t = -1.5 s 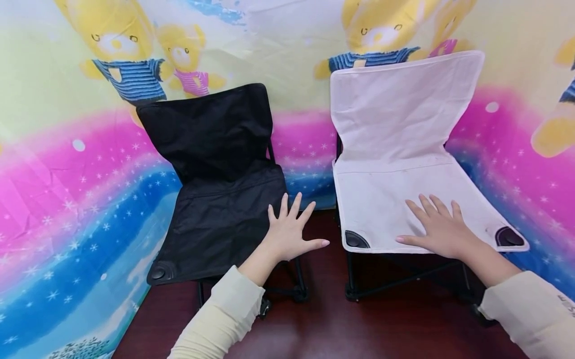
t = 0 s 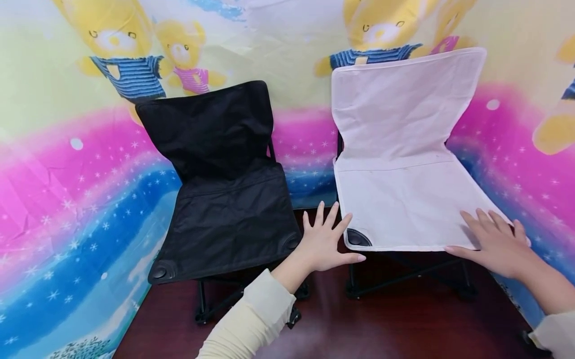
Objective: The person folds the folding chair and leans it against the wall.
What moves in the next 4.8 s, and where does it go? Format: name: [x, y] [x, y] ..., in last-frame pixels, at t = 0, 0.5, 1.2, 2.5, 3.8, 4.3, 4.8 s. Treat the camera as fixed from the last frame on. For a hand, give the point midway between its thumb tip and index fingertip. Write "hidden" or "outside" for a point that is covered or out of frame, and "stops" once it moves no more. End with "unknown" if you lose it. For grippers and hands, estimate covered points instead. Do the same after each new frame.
right hand: [460, 227] [474, 235] [479, 237] [494, 235] [514, 239] stops

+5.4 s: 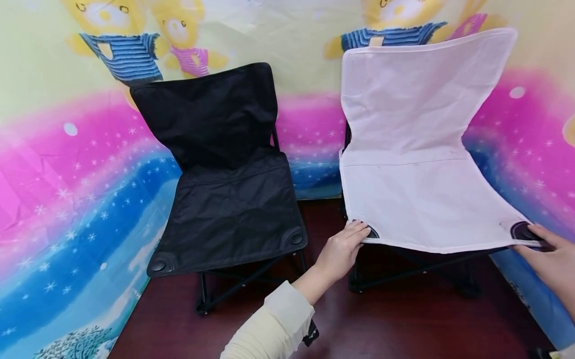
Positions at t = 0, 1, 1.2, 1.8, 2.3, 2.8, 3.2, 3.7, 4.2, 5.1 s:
right hand: [531, 235] [527, 224] [524, 222] [521, 221] [520, 222] [517, 219] [515, 215] [513, 212] [507, 209] [494, 206]

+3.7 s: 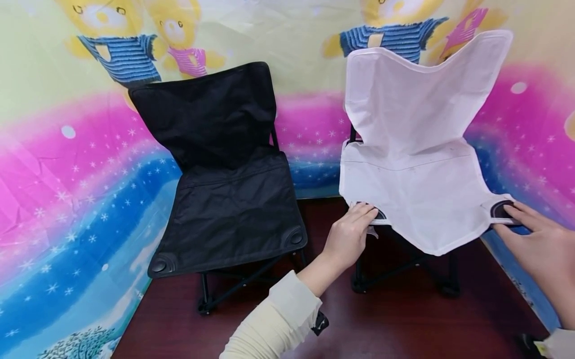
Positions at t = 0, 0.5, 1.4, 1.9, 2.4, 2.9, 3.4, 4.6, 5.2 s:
white folding chair: [415, 164] [415, 164] [413, 165] [411, 164] [409, 164] [408, 165] [405, 165] [402, 166] [400, 166]
right hand: [515, 212] [509, 209] [496, 206] [490, 201] [485, 198] [478, 197] [469, 195] [451, 190] [443, 190]

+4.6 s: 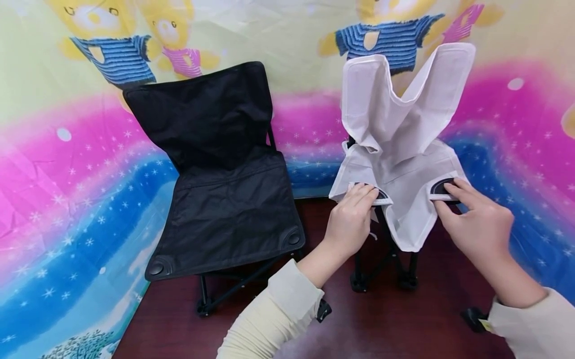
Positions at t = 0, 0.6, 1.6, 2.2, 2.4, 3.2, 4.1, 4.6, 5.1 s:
left hand: [378, 197] [380, 196] [385, 195] [386, 195] [388, 195] [389, 193] [384, 194] [381, 193] [371, 196]
right hand: [447, 190] [439, 189] [419, 188] [416, 188] [416, 188] [412, 185] [416, 192] [420, 197] [430, 204]

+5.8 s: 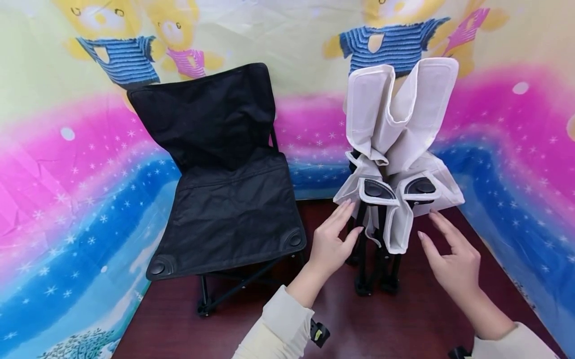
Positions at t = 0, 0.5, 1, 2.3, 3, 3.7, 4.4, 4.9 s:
white folding chair: [394, 171] [394, 171] [394, 171] [394, 171] [393, 170] [391, 169] [385, 164] [382, 160]
left hand: [361, 215] [359, 233] [355, 247] [362, 258] [367, 257] [368, 252] [362, 246] [360, 242]
right hand: [430, 222] [420, 234] [416, 243] [407, 257] [402, 256] [401, 256] [398, 248] [396, 244]

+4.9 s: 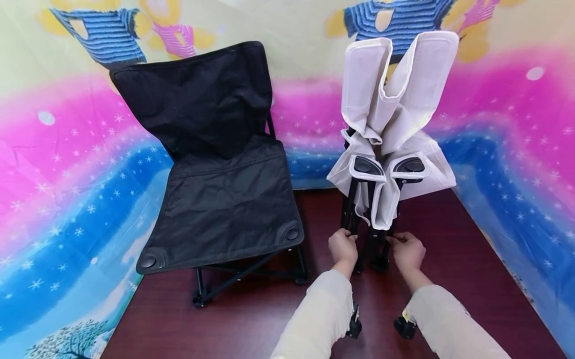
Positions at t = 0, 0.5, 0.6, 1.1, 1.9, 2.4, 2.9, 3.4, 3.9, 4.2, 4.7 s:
white folding chair: [385, 152] [384, 148] [384, 147] [382, 143] [376, 136] [375, 133] stops
left hand: [358, 235] [359, 231] [360, 229] [359, 224] [357, 214] [356, 208] [356, 208] [355, 209] [353, 208] [351, 210] [354, 216]
right hand: [396, 237] [395, 231] [395, 230] [393, 225] [390, 218] [390, 212] [389, 210] [388, 212] [379, 209] [377, 210] [379, 214]

